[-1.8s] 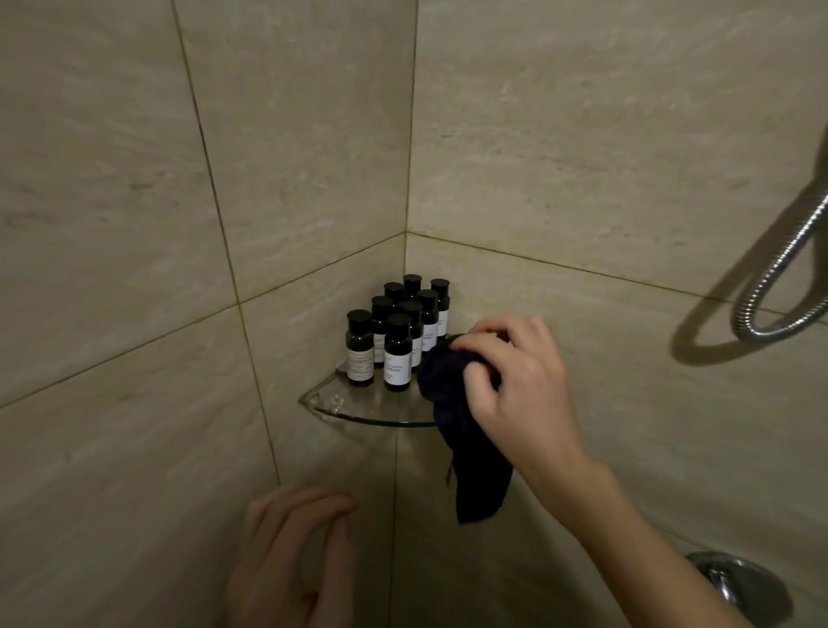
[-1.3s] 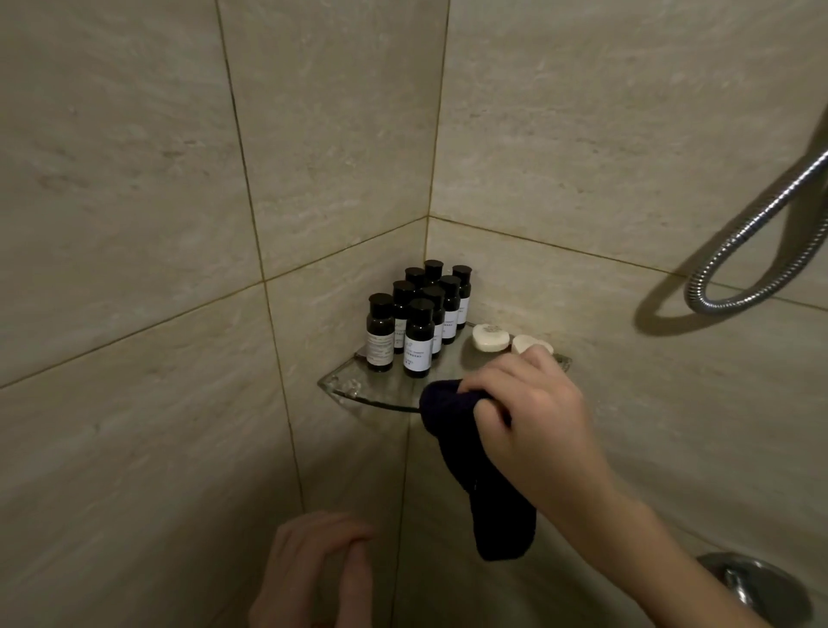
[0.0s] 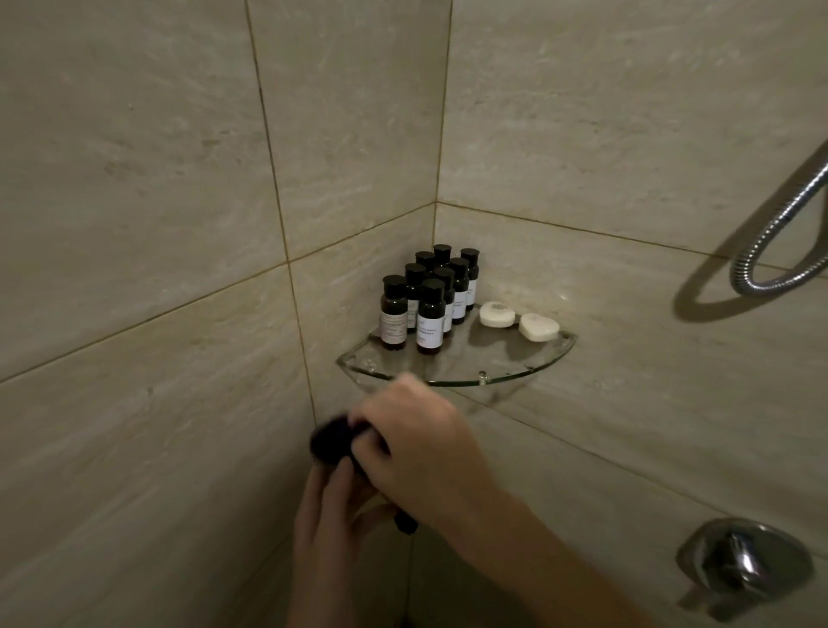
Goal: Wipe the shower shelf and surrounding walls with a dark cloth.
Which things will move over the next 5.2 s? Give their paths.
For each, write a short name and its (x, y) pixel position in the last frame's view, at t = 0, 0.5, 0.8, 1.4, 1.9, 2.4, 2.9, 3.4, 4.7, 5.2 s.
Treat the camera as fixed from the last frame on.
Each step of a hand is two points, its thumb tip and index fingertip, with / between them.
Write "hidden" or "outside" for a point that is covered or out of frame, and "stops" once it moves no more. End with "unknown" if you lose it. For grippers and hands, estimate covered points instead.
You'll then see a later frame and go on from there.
dark navy cloth: (336, 442) (358, 415) (370, 400) (547, 382) (460, 358) (530, 381) (435, 353) (371, 468) hidden hidden

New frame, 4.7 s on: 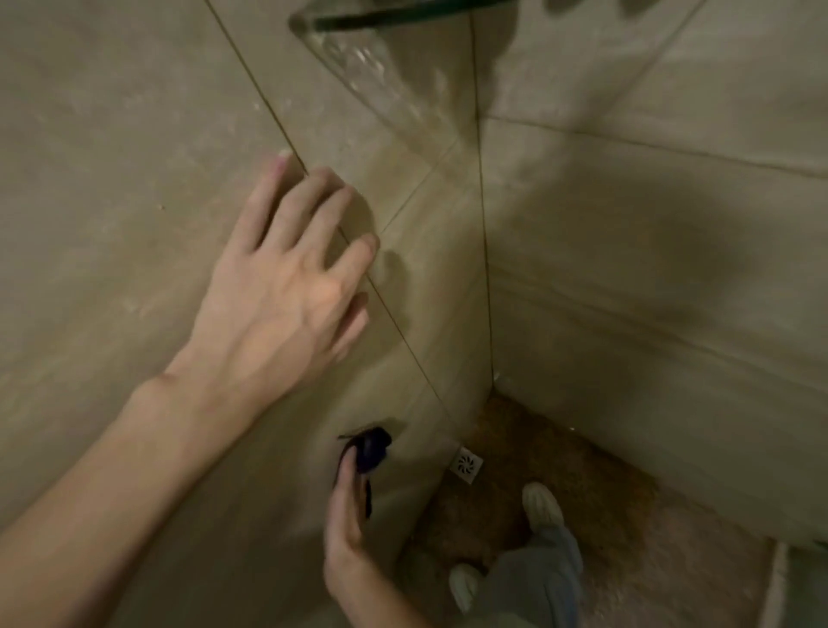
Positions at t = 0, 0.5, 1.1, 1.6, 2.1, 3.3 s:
dark navy cloth: hidden hidden (461, 298) (591, 250) (583, 134) outside

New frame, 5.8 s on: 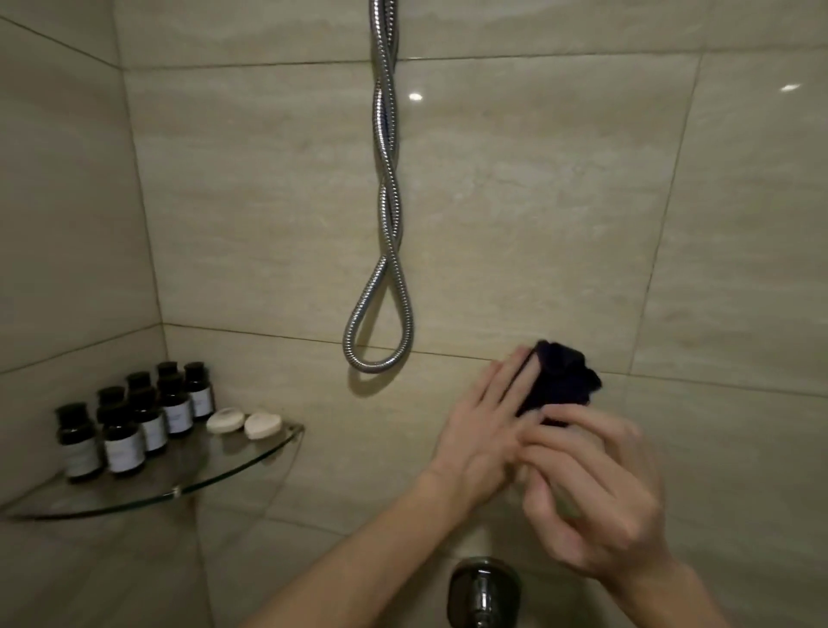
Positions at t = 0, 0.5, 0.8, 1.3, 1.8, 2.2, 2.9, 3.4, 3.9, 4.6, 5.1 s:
dark navy cloth: hidden (500, 391) (588, 194) (403, 478) (381, 117) (372, 467) (240, 106) (216, 291) (105, 180) outside hidden
metal shower hose: (388, 207) (388, 207) (392, 169) (357, 156) (322, 147) (365, 150) (351, 113) (351, 113) (351, 113) (351, 113) hidden

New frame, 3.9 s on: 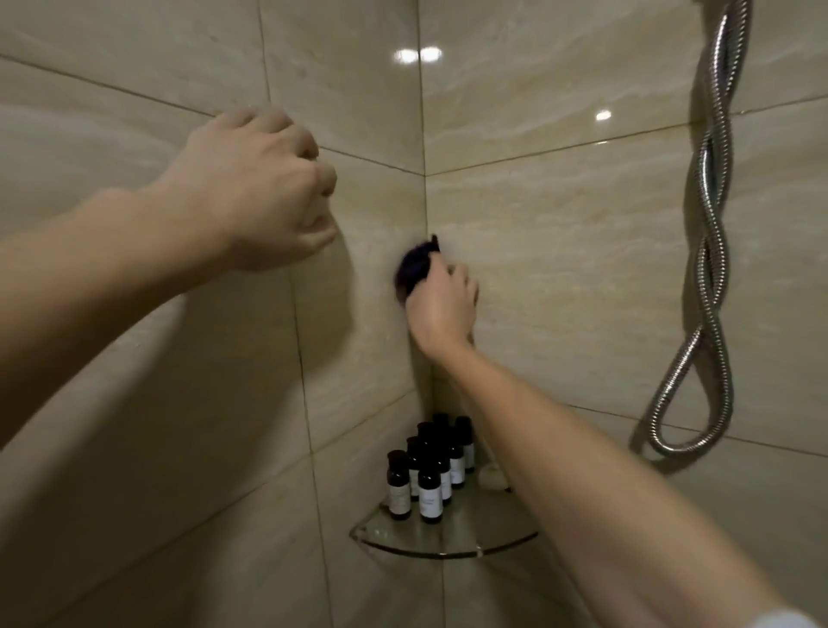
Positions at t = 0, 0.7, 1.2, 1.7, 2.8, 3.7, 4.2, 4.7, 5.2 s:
dark navy cloth: (415, 267) (196, 393) outside hidden hidden hidden hidden hidden hidden
left hand: (337, 217)/(321, 181) (265, 290)/(274, 257) outside unknown
right hand: (425, 283)/(433, 254) (250, 345)/(216, 326) outside unknown

